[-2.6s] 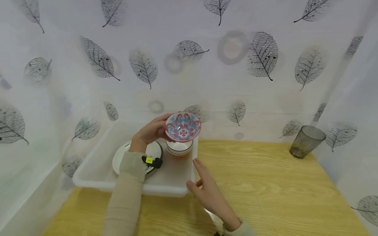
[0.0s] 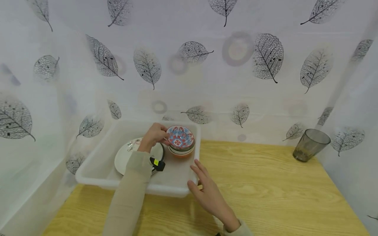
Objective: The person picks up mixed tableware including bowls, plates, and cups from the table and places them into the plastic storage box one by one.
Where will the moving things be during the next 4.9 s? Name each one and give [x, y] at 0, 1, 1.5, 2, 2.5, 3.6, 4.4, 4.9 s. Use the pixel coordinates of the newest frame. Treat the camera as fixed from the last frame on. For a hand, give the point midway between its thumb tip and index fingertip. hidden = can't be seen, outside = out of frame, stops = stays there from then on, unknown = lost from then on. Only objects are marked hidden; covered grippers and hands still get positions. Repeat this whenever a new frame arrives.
left hand: [169, 136] [167, 139] [168, 139] [168, 140] [169, 139] [168, 126] [169, 123] [169, 123]

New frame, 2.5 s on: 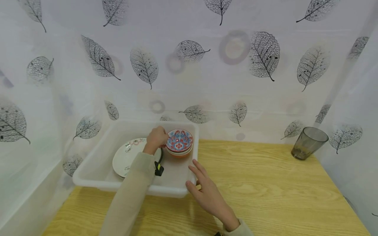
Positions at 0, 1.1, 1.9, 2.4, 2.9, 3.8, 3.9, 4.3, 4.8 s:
left hand: [167, 139] [165, 126] [166, 123] [167, 123] [165, 122] [168, 121] [169, 122] [170, 133] [177, 143]

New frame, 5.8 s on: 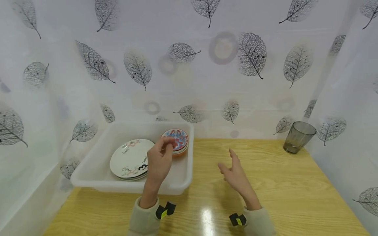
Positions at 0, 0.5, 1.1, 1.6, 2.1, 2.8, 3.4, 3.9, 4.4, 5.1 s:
right hand: [224, 156] [264, 159] [295, 168] [300, 160] [303, 153] [303, 148] [301, 142] [300, 140] [298, 141] [294, 142]

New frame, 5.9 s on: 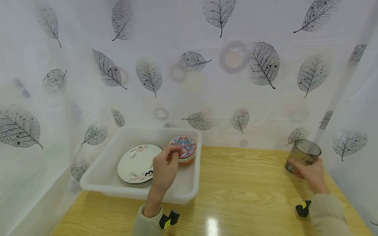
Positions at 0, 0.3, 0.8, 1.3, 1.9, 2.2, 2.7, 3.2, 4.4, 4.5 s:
smoky gray drinking glass: [302, 156] [299, 158] [295, 161] [291, 164] [287, 168] [286, 170] [280, 173] [272, 173] [260, 177] [260, 176]
right hand: [302, 159] [298, 160] [294, 163] [290, 166] [286, 170] [285, 172] [279, 174] [271, 175] [259, 177] [260, 177]

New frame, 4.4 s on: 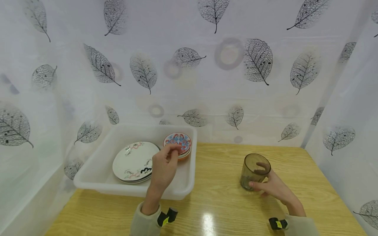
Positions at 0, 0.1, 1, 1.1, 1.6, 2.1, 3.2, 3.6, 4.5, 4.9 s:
smoky gray drinking glass: [255, 172] [254, 172] [254, 170] [254, 169] [255, 168] [255, 168] [237, 188] [233, 187] [209, 171] [188, 159]
left hand: [179, 149] [179, 149] [182, 151] [184, 151] [196, 157] [220, 173] [231, 189] [228, 189] [206, 174] [187, 162]
right hand: [254, 173] [254, 172] [254, 168] [255, 167] [256, 166] [255, 169] [235, 189] [231, 189] [229, 186] [223, 185]

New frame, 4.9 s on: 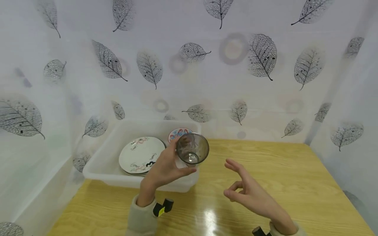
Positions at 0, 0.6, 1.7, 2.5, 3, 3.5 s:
smoky gray drinking glass: [192, 149] [186, 146] [184, 155] [183, 160] stops
left hand: [191, 153] [185, 148] [182, 152] [180, 157] stops
right hand: [226, 175] [210, 172] [195, 164] [193, 164] stops

